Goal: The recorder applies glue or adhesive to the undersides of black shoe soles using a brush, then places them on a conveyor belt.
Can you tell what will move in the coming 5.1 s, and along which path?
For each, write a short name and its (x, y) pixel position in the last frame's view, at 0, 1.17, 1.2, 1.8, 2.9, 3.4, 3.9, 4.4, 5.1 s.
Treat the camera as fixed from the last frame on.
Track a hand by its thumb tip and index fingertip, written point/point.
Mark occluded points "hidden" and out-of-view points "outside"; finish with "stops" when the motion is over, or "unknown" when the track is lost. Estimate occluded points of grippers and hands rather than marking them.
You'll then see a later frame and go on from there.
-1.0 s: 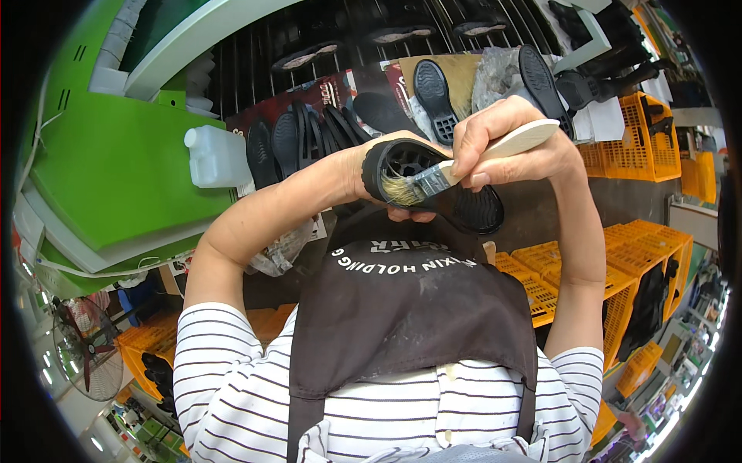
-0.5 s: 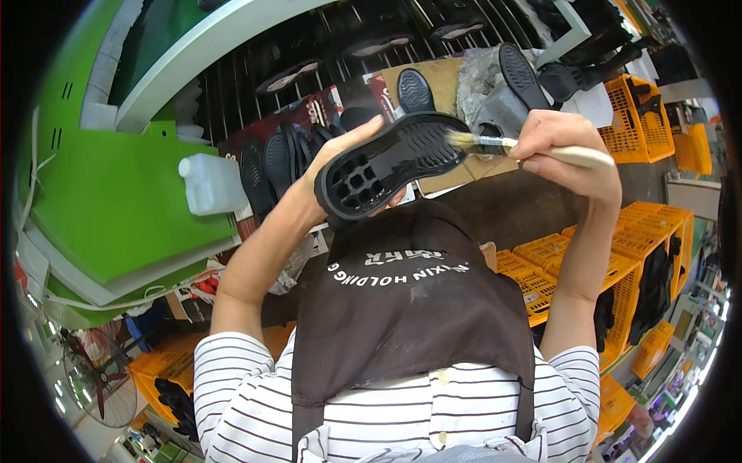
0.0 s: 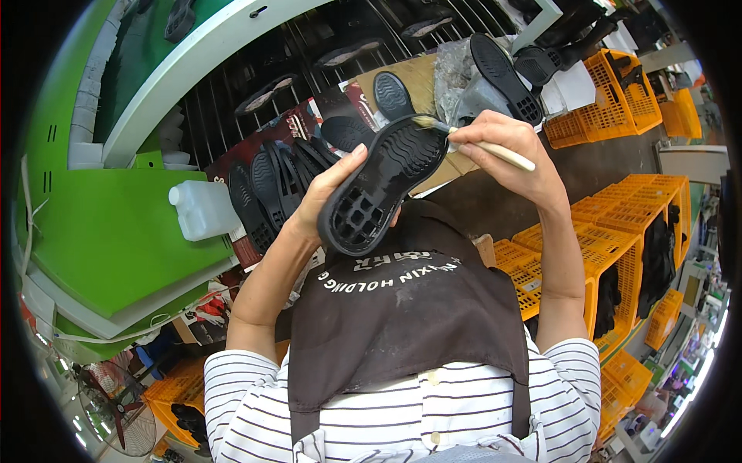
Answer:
black shoe sole: (383, 183) (382, 170) (381, 168) (375, 159) (370, 153) (397, 118) (514, 70) (509, 75) (511, 81)
glue brush with pale handle: (473, 141) (450, 148) (443, 157) (422, 176) (414, 165) (450, 147) (537, 106) (537, 123) (433, 130)
left hand: (360, 145)/(402, 176) (347, 148)/(394, 167) (347, 148)/(393, 165) (341, 150)/(384, 166) (352, 160)/(378, 151) (354, 154)/(379, 138) (363, 164)/(390, 158) (392, 179)/(403, 173) (363, 249)/(360, 244)
right hand: (463, 149)/(454, 137) (436, 155)/(427, 144) (429, 168)/(421, 156) (414, 180)/(403, 181) (392, 189)/(403, 163) (421, 172)/(438, 141) (504, 107)/(529, 100) (513, 106)/(535, 100) (423, 133)/(420, 126)

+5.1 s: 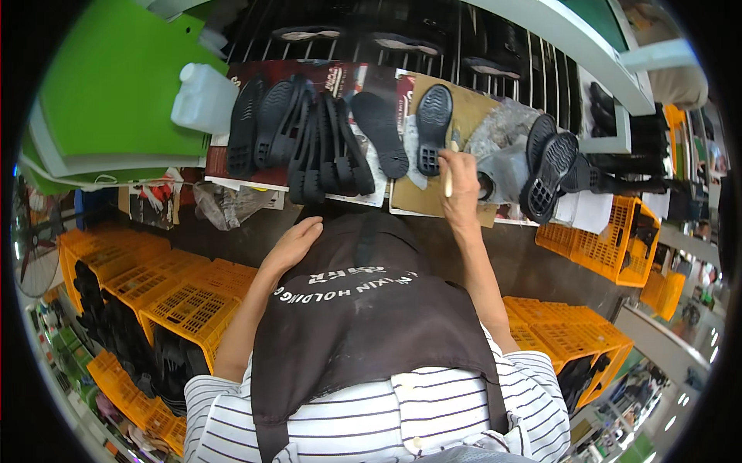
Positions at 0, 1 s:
glue brush with pale handle: (451, 167) (475, 193)
right hand: (441, 163)/(442, 156) (480, 211)/(472, 192)

